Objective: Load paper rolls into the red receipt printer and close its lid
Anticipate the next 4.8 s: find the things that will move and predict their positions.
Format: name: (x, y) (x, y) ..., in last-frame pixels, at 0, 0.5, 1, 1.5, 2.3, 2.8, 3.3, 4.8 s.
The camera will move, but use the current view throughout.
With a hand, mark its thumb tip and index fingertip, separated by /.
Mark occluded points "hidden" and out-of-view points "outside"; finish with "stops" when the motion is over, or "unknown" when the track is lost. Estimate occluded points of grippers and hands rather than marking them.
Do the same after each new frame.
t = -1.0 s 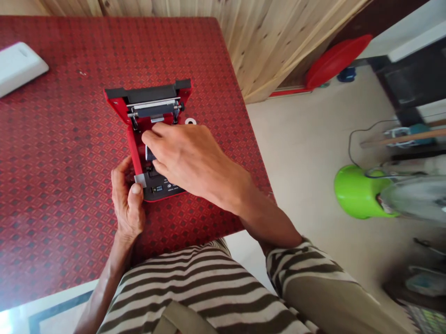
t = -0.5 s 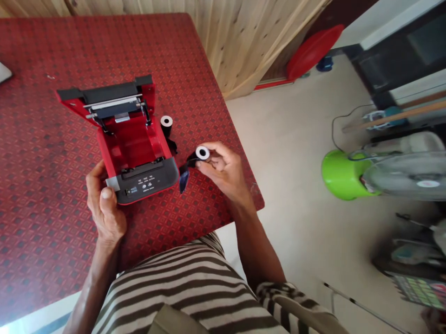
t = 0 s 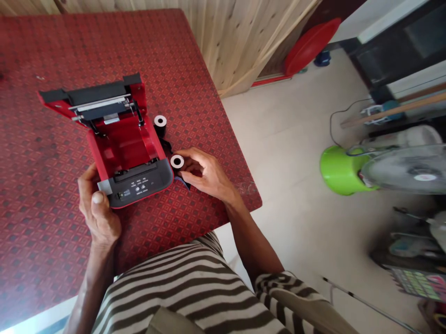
black paper roll with white end: (160, 125) (158, 121) (169, 122) (119, 170) (122, 156) (119, 155) (116, 157) (121, 154)
left hand: (99, 195)/(102, 164) (97, 192)/(102, 164) (99, 194)/(100, 166) (69, 207)/(71, 166) (101, 190)/(79, 166) (123, 192)/(115, 173) (123, 190)/(116, 171) unknown
right hand: (182, 174)/(174, 159) (150, 136)/(155, 118) (169, 143)/(150, 117) (133, 185)/(122, 167) (129, 161)/(122, 159) (123, 151)/(129, 158) (122, 152)/(123, 155) (148, 169)/(140, 176)

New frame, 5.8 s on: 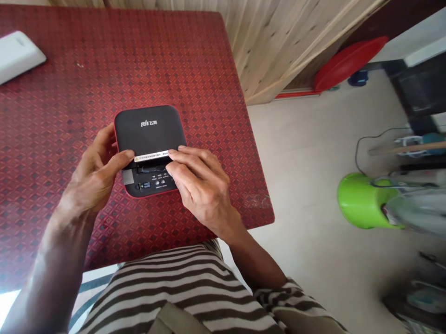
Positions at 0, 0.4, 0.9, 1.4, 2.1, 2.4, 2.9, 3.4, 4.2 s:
red and black receipt printer: (150, 150) (151, 150) (153, 150) (155, 151) (148, 141) stops
black paper roll with white end: hidden hidden hidden hidden (150, 147) (148, 146) (146, 144) (212, 98) (193, 119)
left hand: (137, 150)/(131, 122) (123, 158)/(128, 135) (131, 174)/(126, 148) (132, 175)/(130, 148) (167, 203)/(120, 152) (163, 195)/(124, 152) stops
right hand: (175, 171)/(164, 171) (188, 177)/(180, 166) (195, 190)/(191, 175) (196, 190)/(192, 177) (161, 150)/(153, 149) unknown

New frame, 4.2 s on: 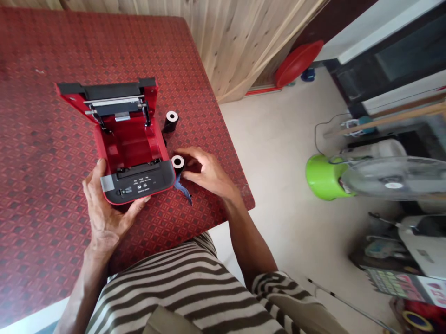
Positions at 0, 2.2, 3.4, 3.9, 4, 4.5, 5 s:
black paper roll with white end: (178, 164) (122, 151) (126, 152) stops
left hand: (148, 200)/(100, 161) (43, 121)/(6, 72) (125, 159)/(124, 158) (127, 157)/(125, 153) (126, 157)/(121, 155) (123, 156)/(122, 157) (127, 160)/(126, 153)
right hand: (183, 170)/(175, 155) (123, 166)/(129, 168) (138, 152)/(131, 157) (146, 150)/(128, 150) (151, 146)/(126, 140) (135, 151)/(122, 148) (140, 153)/(141, 157)

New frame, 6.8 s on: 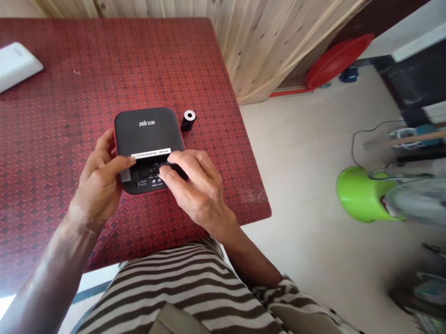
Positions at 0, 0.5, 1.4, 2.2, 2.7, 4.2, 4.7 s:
red and black receipt printer: (149, 149) (148, 149) (150, 151) (143, 140) (144, 139) (143, 141) (140, 141)
black paper roll with white end: hidden hidden hidden (143, 147) hidden (193, 158) (193, 158)
black paper roll with white end: (188, 120) (188, 120) (188, 120) (188, 120) (188, 120) (188, 120) (196, 111)
left hand: (137, 157)/(133, 127) (138, 160)/(130, 134) (130, 173)/(124, 148) (127, 146)/(116, 123) (131, 137)/(129, 143) (121, 138)/(118, 148) (90, 128)/(90, 112)
right hand: (168, 172)/(162, 173) (167, 174)/(159, 174) (183, 180)/(178, 174) (145, 139)/(141, 147) unknown

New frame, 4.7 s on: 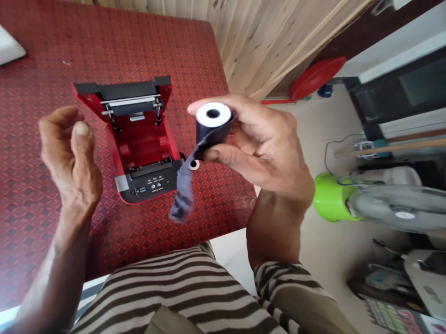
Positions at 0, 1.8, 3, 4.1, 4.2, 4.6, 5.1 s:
red and black receipt printer: (139, 146) (139, 146) hidden (144, 152) (144, 152) (145, 154) (151, 156)
black paper roll with white end: (213, 125) (134, 152) (144, 151) hidden hidden hidden hidden
left hand: (88, 132)/(85, 111) (136, 185)/(135, 171) unknown
right hand: (197, 153)/(188, 116) (136, 147)/(131, 150) (163, 175)/(151, 171) (161, 178)/(148, 171) (165, 180)/(150, 168) (190, 179)/(188, 162) (190, 190)/(193, 172)

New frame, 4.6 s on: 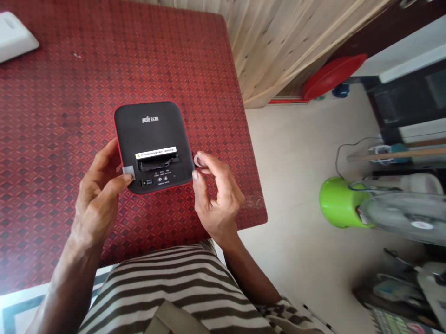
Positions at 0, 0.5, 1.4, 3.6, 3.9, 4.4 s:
black paper roll with white end: hidden hidden hidden (230, 96) (197, 121) (195, 122)
right hand: (198, 174)/(197, 156) (197, 185)/(202, 167) (197, 185)/(206, 164) (214, 111)/(222, 95) (189, 127)/(192, 118) (200, 169)/(198, 153)

